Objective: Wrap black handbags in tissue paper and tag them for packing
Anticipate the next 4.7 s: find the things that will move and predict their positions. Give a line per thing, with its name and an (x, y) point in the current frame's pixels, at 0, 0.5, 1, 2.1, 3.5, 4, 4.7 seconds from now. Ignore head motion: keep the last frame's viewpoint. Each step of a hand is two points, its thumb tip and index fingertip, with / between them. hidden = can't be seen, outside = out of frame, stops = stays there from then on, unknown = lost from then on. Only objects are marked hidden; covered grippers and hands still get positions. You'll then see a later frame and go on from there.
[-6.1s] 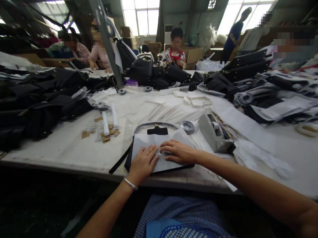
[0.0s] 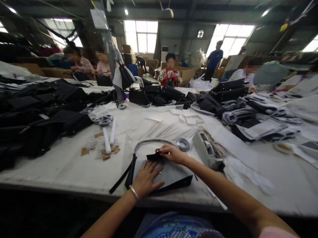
white tissue paper sheet: (161, 175) (160, 175) (159, 174) (155, 175) (158, 173) stops
flat white foam pad: hidden hidden hidden hidden (189, 117) (162, 163) (155, 176)
left hand: (162, 182)/(163, 167) (163, 183)/(159, 169) (159, 181)/(161, 174) (160, 192)/(167, 183) (156, 187)/(164, 182) (159, 191)/(165, 183) (160, 192)/(165, 183)
right hand: (160, 155)/(155, 153) (163, 174)/(158, 166) (163, 176)/(158, 170) (162, 176)/(161, 177) (198, 117)/(197, 117) (184, 160)/(177, 154) (164, 182)/(156, 173)

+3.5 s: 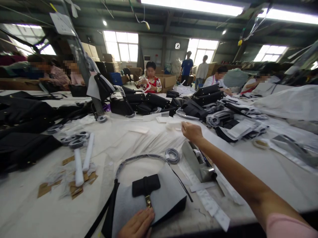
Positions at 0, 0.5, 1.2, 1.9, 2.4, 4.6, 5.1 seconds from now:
flat white foam pad: (175, 126) (150, 187) (141, 209) (146, 203) (146, 204) hidden (150, 199)
white foam tube: (89, 151) (89, 151) (89, 151) (89, 151) (89, 151) (190, 192) outside
left hand: (145, 225)/(154, 215) (148, 231)/(155, 216) (149, 232)/(155, 215) (149, 233)/(156, 217) (157, 222)/(154, 198) unknown
right hand: (183, 126)/(183, 125) (174, 178)/(166, 172) (154, 216)/(143, 205) (165, 211)/(147, 208) (163, 213)/(147, 206) (222, 222)/(211, 210) outside

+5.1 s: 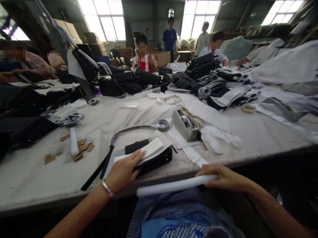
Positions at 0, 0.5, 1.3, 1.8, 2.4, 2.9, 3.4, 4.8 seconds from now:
black handbag: (139, 159) (137, 161) (137, 157) (139, 160) (135, 162) (129, 161) (135, 159) (133, 159)
white tissue paper sheet: (138, 156) (136, 159) (137, 157) (139, 160) (134, 162) (127, 160) (133, 159) (131, 159)
flat white foam pad: (139, 153) (139, 155) (139, 156) (140, 156) (135, 158) (126, 157) (132, 158) (131, 160)
white foam tube: (176, 185) (151, 167) hidden hidden hidden hidden hidden hidden
coiled wrapped strap: (163, 125) (163, 125) (163, 125) (163, 125) (163, 125) (163, 125) (161, 125) (172, 110)
left hand: (137, 167)/(145, 152) (144, 171)/(145, 152) (143, 167)/(149, 154) (146, 166)/(153, 153) (144, 168)/(150, 155) (139, 166)/(138, 154) (139, 166)/(145, 157) (142, 168)/(146, 157)
right hand: (204, 184)/(196, 178) (165, 161)/(164, 157) (161, 158)/(151, 155) (174, 158)/(171, 149) (165, 158)/(165, 152) (165, 152)/(161, 146) (164, 131)/(162, 130) (184, 130)/(185, 130)

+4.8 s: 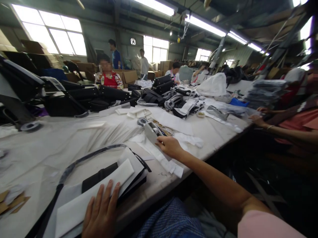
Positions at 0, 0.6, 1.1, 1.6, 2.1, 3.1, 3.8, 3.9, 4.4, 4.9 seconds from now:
black handbag: (99, 195) (97, 199) (97, 197) (93, 199) (89, 196) (96, 183) (89, 187) (90, 186) (97, 196) (98, 199)
white tissue paper sheet: (97, 196) (94, 200) (94, 197) (87, 198) (78, 198) (82, 185) (73, 195) (71, 196) (92, 195) (98, 198)
flat white foam pad: (97, 197) (98, 197) (98, 194) (88, 195) (78, 196) (86, 188) (76, 195) (74, 195) (90, 191) (97, 196)
white foam tube: hidden hidden hidden (124, 182) (114, 190) (107, 185) (102, 184) (103, 183) (121, 185) hidden
clear plastic strip: hidden (168, 166) (164, 164) (147, 184) (144, 196) (132, 211) (129, 209) (129, 209) (129, 209) (129, 211)
left hand: (114, 202)/(118, 185) (115, 202)/(118, 185) (114, 202)/(118, 185) (110, 200)/(106, 184) (104, 198)/(91, 185) (103, 195)/(87, 183) (100, 194)/(78, 183) (100, 194)/(79, 184) (107, 199)/(107, 182) (108, 207)/(118, 187)
right hand: (157, 142)/(158, 142) (164, 164)/(161, 159) (161, 154)/(160, 156) (152, 188)/(149, 189) (129, 184)/(126, 170) (114, 183)/(115, 168) (136, 154)/(138, 145) (136, 152)/(136, 145) (140, 187)/(134, 190) (110, 159)/(114, 157)

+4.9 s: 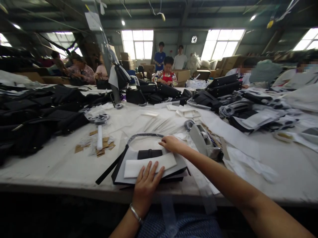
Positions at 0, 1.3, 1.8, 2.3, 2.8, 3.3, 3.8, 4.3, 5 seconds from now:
black handbag: (150, 167) (142, 162) stops
white tissue paper sheet: (150, 167) (142, 162) (143, 159) stops
flat white foam pad: (150, 165) (143, 161) (144, 158) stops
clear plastic strip: (166, 192) (161, 155) (161, 154) (161, 155) (162, 157) stops
left hand: (155, 178)/(164, 168) (149, 170)/(157, 161) (151, 168)/(156, 159) (163, 173)/(165, 159) (162, 170)/(164, 161) stops
right hand: (159, 144)/(162, 144) (165, 156)/(158, 155) (167, 166)/(160, 162) (168, 168)/(161, 165) (154, 150)/(150, 146) (159, 152)/(156, 152) (174, 194)/(166, 183) (175, 192)/(168, 192) (171, 167)/(164, 165)

